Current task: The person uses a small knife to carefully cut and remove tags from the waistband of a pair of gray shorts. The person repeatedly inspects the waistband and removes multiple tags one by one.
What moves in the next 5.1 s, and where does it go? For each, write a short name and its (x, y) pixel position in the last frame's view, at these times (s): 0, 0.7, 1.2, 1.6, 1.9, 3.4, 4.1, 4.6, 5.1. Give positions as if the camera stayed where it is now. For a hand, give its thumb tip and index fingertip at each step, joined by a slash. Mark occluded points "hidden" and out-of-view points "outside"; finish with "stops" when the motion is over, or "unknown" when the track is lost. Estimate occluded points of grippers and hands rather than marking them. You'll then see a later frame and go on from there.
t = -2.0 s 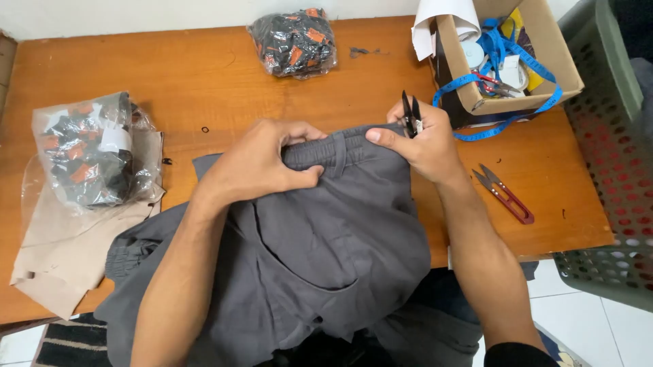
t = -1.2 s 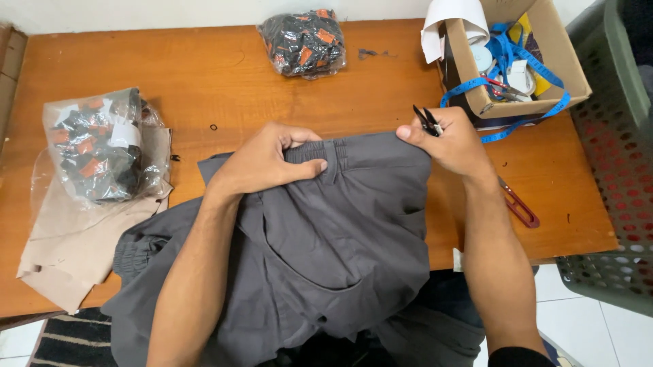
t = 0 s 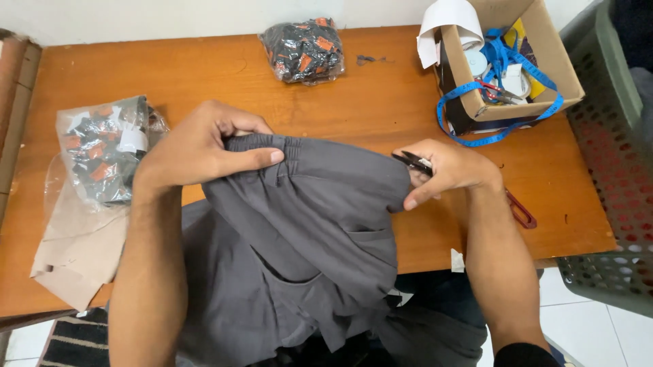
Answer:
gray shorts: (301, 245) (184, 260) (405, 355) (335, 357) (315, 360) (310, 263) (313, 260) (316, 261) (319, 259)
black and silver thread snips: (415, 163) (425, 220) (486, 250) (527, 270) (502, 244) (338, 153) (349, 161) stops
left hand: (279, 155)/(280, 158) (51, 76)/(58, 101) outside outside (170, 334)/outside (307, 200)/(299, 180) (317, 192)/(322, 186) (327, 198)/(324, 198) (290, 226)/(286, 233)
right hand: (406, 209)/(405, 188) (414, 275)/(377, 246) (611, 254)/(612, 249) (531, 321)/(514, 284) (477, 261)/(520, 261) (327, 158)/(328, 154) (334, 172)/(337, 173) stops

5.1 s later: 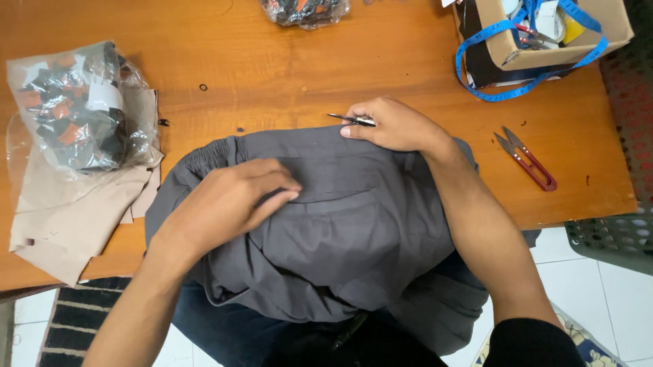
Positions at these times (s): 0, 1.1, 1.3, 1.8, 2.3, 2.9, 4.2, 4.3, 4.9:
gray shorts: (326, 226) (323, 228) (322, 227) (333, 216) (327, 215) (301, 208) (318, 211) (319, 209) (313, 203)
black and silver thread snips: (355, 120) (356, 121) (356, 120) (410, 75) (401, 83) (433, 111) (347, 75) (344, 83) (383, 64)
left hand: (294, 192)/(290, 200) (216, 328)/(243, 278) (234, 221)/(241, 194) (259, 147)/(266, 139) (263, 157)/(255, 157) (123, 108)/(128, 106) (232, 114)/(225, 122) (240, 114)/(232, 124) (229, 118)/(204, 125)
right hand: (345, 133)/(345, 131) (344, 133)/(348, 131) (344, 131)/(347, 131) (381, 92)/(384, 94) (377, 97)/(386, 103) (416, 147)/(427, 145) (329, 102)/(347, 90) (328, 122)/(344, 99) (346, 92)/(382, 78)

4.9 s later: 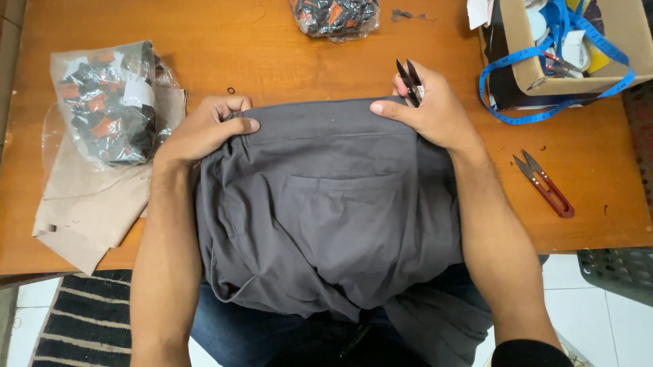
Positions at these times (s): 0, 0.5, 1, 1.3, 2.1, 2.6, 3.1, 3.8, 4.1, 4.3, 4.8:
gray shorts: (332, 212) (336, 216) (336, 220) (336, 221) (329, 222) (346, 221) (342, 217) (354, 219) (352, 218) (340, 220) (332, 219)
black and silver thread snips: (411, 84) (390, 99) (382, 103) (380, 103) (395, 98) (431, 88) (422, 88) (441, 74) (444, 90) (424, 116) (424, 86)
left hand: (257, 124)/(233, 129) (282, 128)/(279, 108) (335, 132)/(332, 128) (325, 113)/(315, 114) (269, 166)/(251, 136) (286, 161)/(301, 149) (279, 143)/(300, 137) (418, 136)/(388, 88) (397, 134)/(392, 122) (327, 139)/(335, 124) (326, 142)/(350, 114)
right hand: (373, 107)/(409, 97) (363, 127)/(366, 107) (364, 133)/(362, 113) (363, 133)/(362, 114) (374, 127)/(376, 114) (402, 116)/(407, 102) (396, 109)/(405, 103) (429, 71)/(428, 104) (421, 106)/(437, 106) (407, 161)/(421, 127) (403, 128)/(417, 103)

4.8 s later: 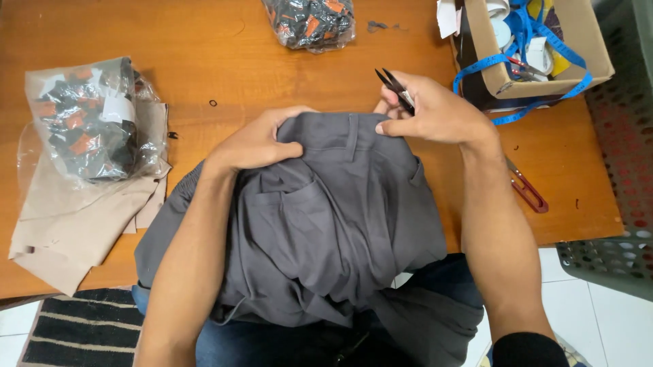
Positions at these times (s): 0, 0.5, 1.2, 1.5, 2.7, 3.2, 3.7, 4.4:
gray shorts: (316, 224) (315, 226) (313, 229) (314, 228) (370, 283) (332, 211) stops
black and silver thread snips: (398, 92) (392, 106) (383, 112) (386, 111) hidden (402, 47) (372, 114) (365, 119)
left hand: (306, 149)/(328, 121) (336, 145)/(344, 140) (349, 144)/(347, 140) (343, 143)/(346, 139) (403, 200)/(414, 214) (300, 107)/(313, 119) (309, 116)/(310, 111) (322, 116)/(318, 111)
right hand: (380, 133)/(392, 108) (380, 137)/(387, 119) (371, 144)/(379, 129) (372, 143)/(380, 126) unknown

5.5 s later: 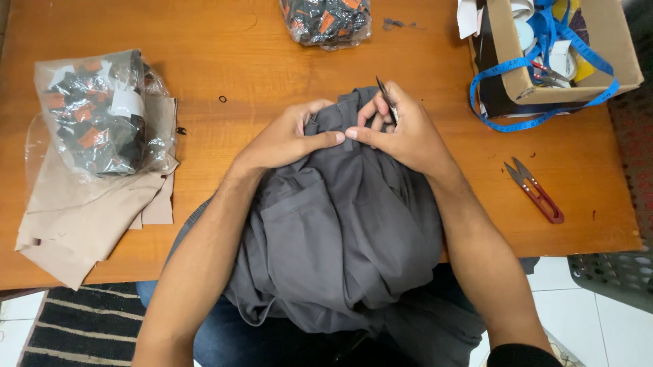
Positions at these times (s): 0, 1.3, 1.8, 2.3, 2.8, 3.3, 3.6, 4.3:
black and silver thread snips: (388, 102) (399, 104) (427, 104) (427, 102) (418, 99) (399, 121) (375, 125) (354, 116)
left hand: (347, 140)/(351, 119) (329, 110)/(338, 78) (340, 126)/(337, 93) (339, 126)/(334, 99) (339, 123)/(340, 103) (345, 119)/(347, 96) (347, 120)/(347, 98) (346, 125)/(347, 100)
right hand: (352, 132)/(382, 112) (349, 131)/(395, 117) (368, 123)/(412, 107) (369, 125)/(414, 105) (367, 123)/(408, 109) (371, 127)/(379, 97) (357, 125)/(369, 107) (358, 119)/(364, 116)

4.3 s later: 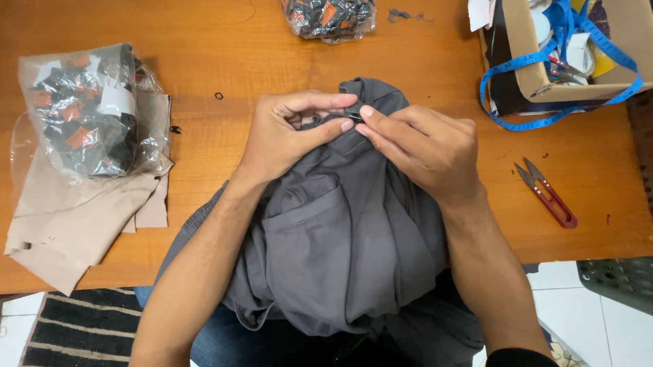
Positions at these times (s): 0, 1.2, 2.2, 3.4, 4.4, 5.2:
gray shorts: (335, 220) (335, 220) (340, 230) (331, 258) (337, 239) (341, 237)
black and silver thread snips: (357, 117) (417, 129) (435, 89) (484, 136) (437, 121) (446, 118)
left hand: (349, 126)/(350, 99) (346, 121)/(350, 95) (311, 136)/(336, 99) (267, 169)/(264, 155) (346, 148)/(355, 150) (345, 167)/(354, 146)
right hand: (362, 120)/(368, 117) (379, 114)/(393, 95) (420, 78)/(425, 75) (437, 173)/(504, 145) (407, 141)/(404, 135) (408, 137)/(407, 129)

